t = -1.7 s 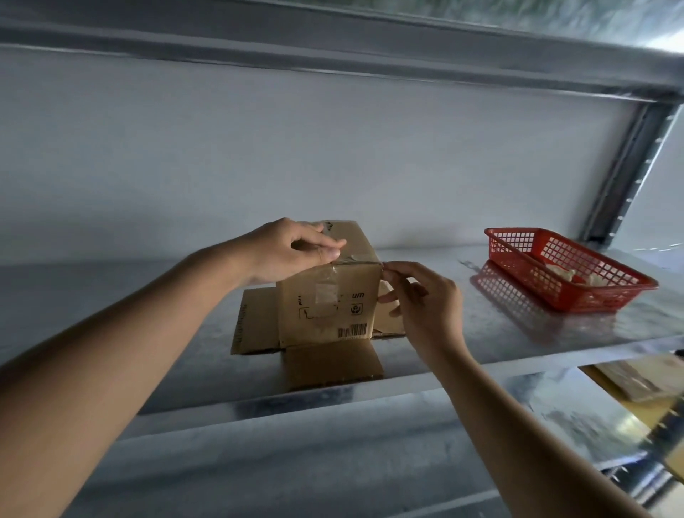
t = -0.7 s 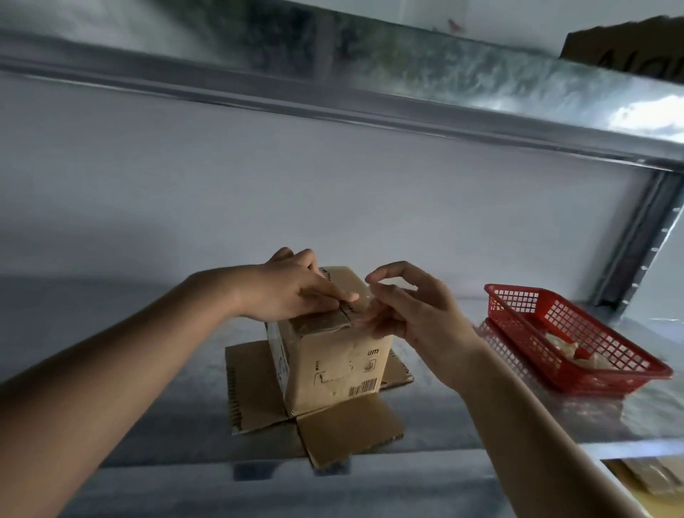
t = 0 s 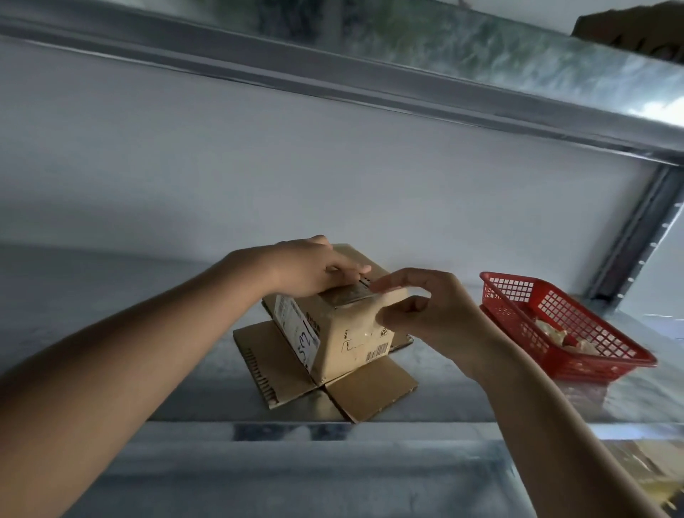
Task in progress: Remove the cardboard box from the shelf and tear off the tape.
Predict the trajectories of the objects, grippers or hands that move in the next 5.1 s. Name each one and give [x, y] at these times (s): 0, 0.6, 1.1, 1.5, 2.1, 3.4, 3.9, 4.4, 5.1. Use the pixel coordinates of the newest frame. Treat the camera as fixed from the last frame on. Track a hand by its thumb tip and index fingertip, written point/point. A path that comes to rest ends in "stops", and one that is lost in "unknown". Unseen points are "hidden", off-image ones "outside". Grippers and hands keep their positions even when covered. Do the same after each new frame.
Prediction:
small brown cardboard box: [333, 324] [340, 317] [341, 317] [339, 317] [341, 317] hidden [345, 314] stops
long strip of clear tape: [358, 292] [371, 293] [369, 290] [366, 291] [377, 288] [369, 288] [388, 283] [393, 285] [368, 289]
right hand: [380, 320]/[373, 292] [377, 321]/[376, 301] [378, 298]/[378, 281] [380, 321]/[365, 296] [391, 312]/[387, 288] [381, 284]/[372, 278] [401, 290]/[399, 286] [404, 296]/[410, 281] [383, 299]/[368, 291]

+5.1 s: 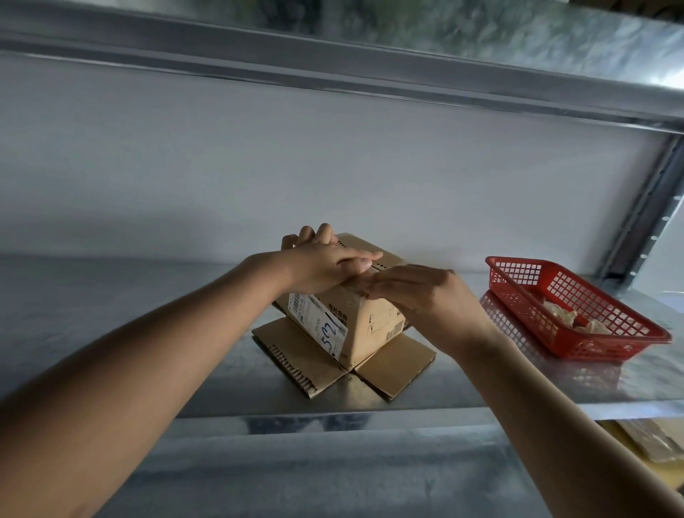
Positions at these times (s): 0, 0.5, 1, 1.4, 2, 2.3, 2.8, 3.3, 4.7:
long strip of clear tape: [369, 279] [366, 278] [362, 281] [358, 284] [365, 277] [368, 274] [374, 269] [372, 266] [405, 266]
left hand: [370, 254]/[385, 250] [371, 252]/[385, 249] [369, 253]/[383, 250] [358, 258]/[368, 274] unknown
right hand: [384, 288]/[369, 280] [376, 293]/[372, 285] [382, 277]/[377, 287] [378, 270]/[368, 276] [373, 294]/[357, 291] [368, 298]/[357, 287] [382, 302]/[366, 295] [376, 302]/[371, 293] [434, 263]/[434, 266]

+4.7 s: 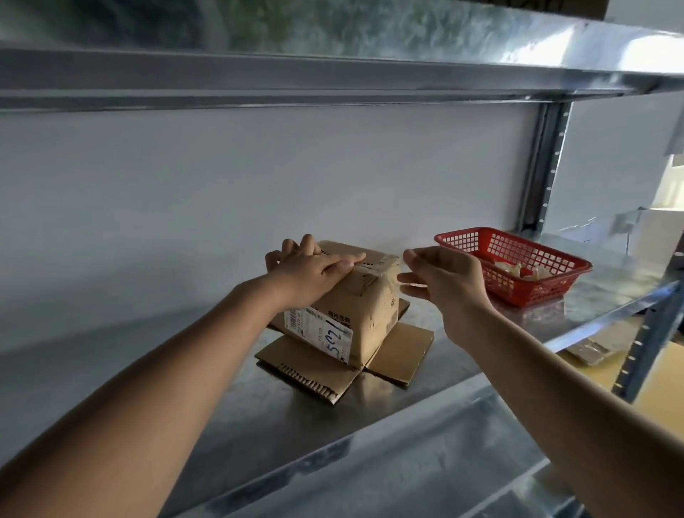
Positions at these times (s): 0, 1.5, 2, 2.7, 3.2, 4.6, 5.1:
small brown cardboard box: [340, 307] [403, 305] [409, 304] [413, 305] [406, 304] [393, 288] [395, 285]
long strip of clear tape: [383, 264] [434, 239] [443, 248] [427, 262] [427, 260] [503, 277] [532, 319]
left hand: [352, 256]/[364, 251] [414, 259]/[405, 260] [420, 264]/[404, 261] [429, 263]/[403, 262] [418, 267]/[400, 260] [419, 241]/[396, 248] [418, 239]/[397, 245]
right hand: [409, 255]/[409, 257] [459, 211]/[456, 203] [468, 225]/[473, 224] [436, 278]/[415, 254] [441, 247]/[444, 234] [508, 283]/[512, 265] [531, 295]/[525, 281]

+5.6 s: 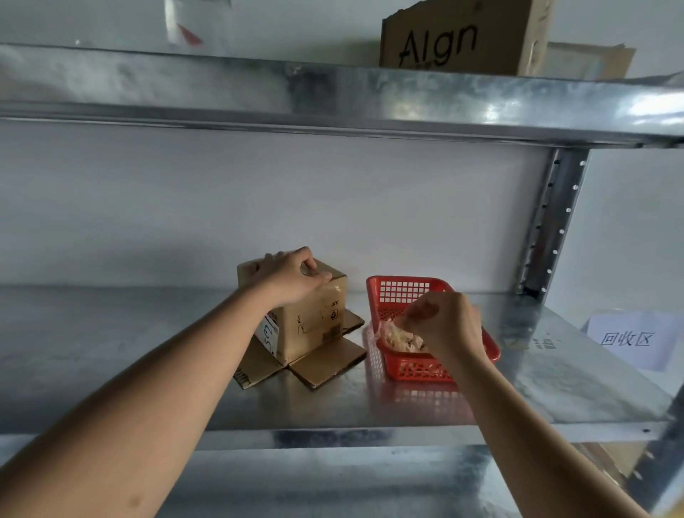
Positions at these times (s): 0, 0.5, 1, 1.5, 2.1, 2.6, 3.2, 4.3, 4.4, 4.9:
small brown cardboard box: [295, 310] [303, 310] [301, 309] [294, 319] [222, 339] [196, 340] [192, 349] [198, 351] stops
small piece of clear tape: hidden hidden hidden hidden hidden hidden [229, 330] [243, 322] [245, 321] [213, 323]
left hand: [330, 271]/[314, 271] [337, 271]/[318, 274] [336, 272]/[318, 275] [317, 264]/[317, 265] [224, 286]/[232, 282] [213, 283]/[212, 277] [214, 288]/[176, 308] [236, 296]/[195, 310] [239, 296]/[196, 305] [240, 296]/[203, 304]
right hand: [394, 322]/[406, 320] [412, 326]/[408, 318] [409, 303]/[401, 297] [313, 313]/[318, 287] [280, 305]/[271, 287] [207, 331]/[200, 312] [235, 340]/[229, 331] [247, 314]/[253, 320] [247, 317]/[252, 322] [221, 325]/[218, 331]

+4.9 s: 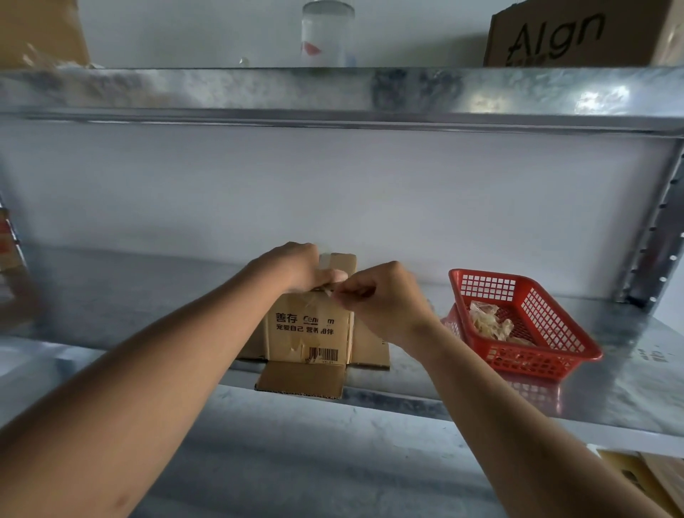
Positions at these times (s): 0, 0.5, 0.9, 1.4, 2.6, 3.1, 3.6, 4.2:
small brown cardboard box: [311, 316] [321, 308] [331, 309] [333, 310] [322, 313] [324, 313] [330, 306] [329, 307]
small piece of clear tape: [330, 290] [353, 291] [364, 277] [358, 281] [357, 273] [362, 270] [374, 283] [365, 281]
left hand: [345, 273]/[313, 277] [317, 274]/[332, 269] [331, 267]/[351, 265] [339, 270]/[354, 264] [340, 267]/[349, 261] [338, 268]/[351, 260] [347, 265]/[357, 257] [347, 266]/[357, 257]
right hand: [336, 293]/[334, 298] [362, 297]/[357, 301] [379, 269]/[374, 272] [371, 269]/[368, 264] [368, 265]/[363, 263] [382, 267]/[373, 259] [383, 283]/[384, 283] [368, 274]/[374, 296]

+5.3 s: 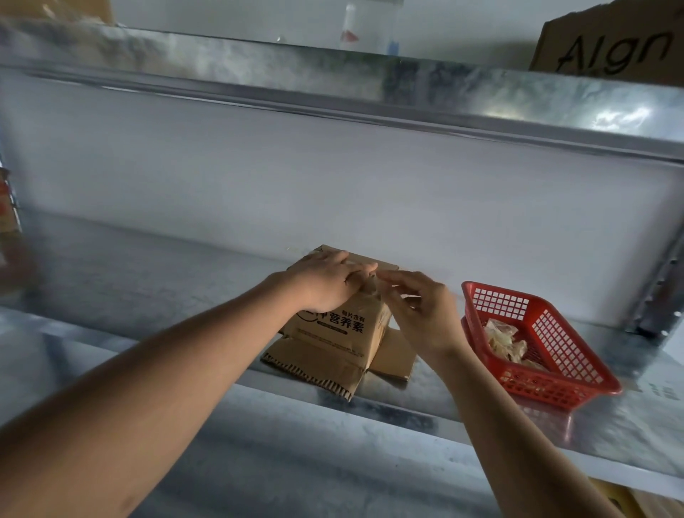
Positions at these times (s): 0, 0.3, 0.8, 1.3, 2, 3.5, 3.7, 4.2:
small brown cardboard box: [339, 309] [339, 308] [339, 308] [340, 305] [341, 306] [402, 304] [402, 304] [377, 306]
small piece of clear tape: [373, 279] [370, 284] [373, 298] [379, 291] [378, 298] hidden hidden hidden
left hand: [366, 267]/[374, 258] [363, 265]/[373, 258] [363, 267]/[373, 258] [365, 265]/[375, 257] [362, 267]/[373, 257] [425, 268]/[427, 262] [426, 270]/[428, 264] [402, 262]/[403, 256]
right hand: [378, 286]/[374, 276] [381, 291]/[371, 286] [369, 312]/[384, 297] [387, 305]/[383, 294] [384, 305]/[373, 298] [498, 314]/[491, 302] [492, 299]/[484, 296] [427, 288]/[414, 276]

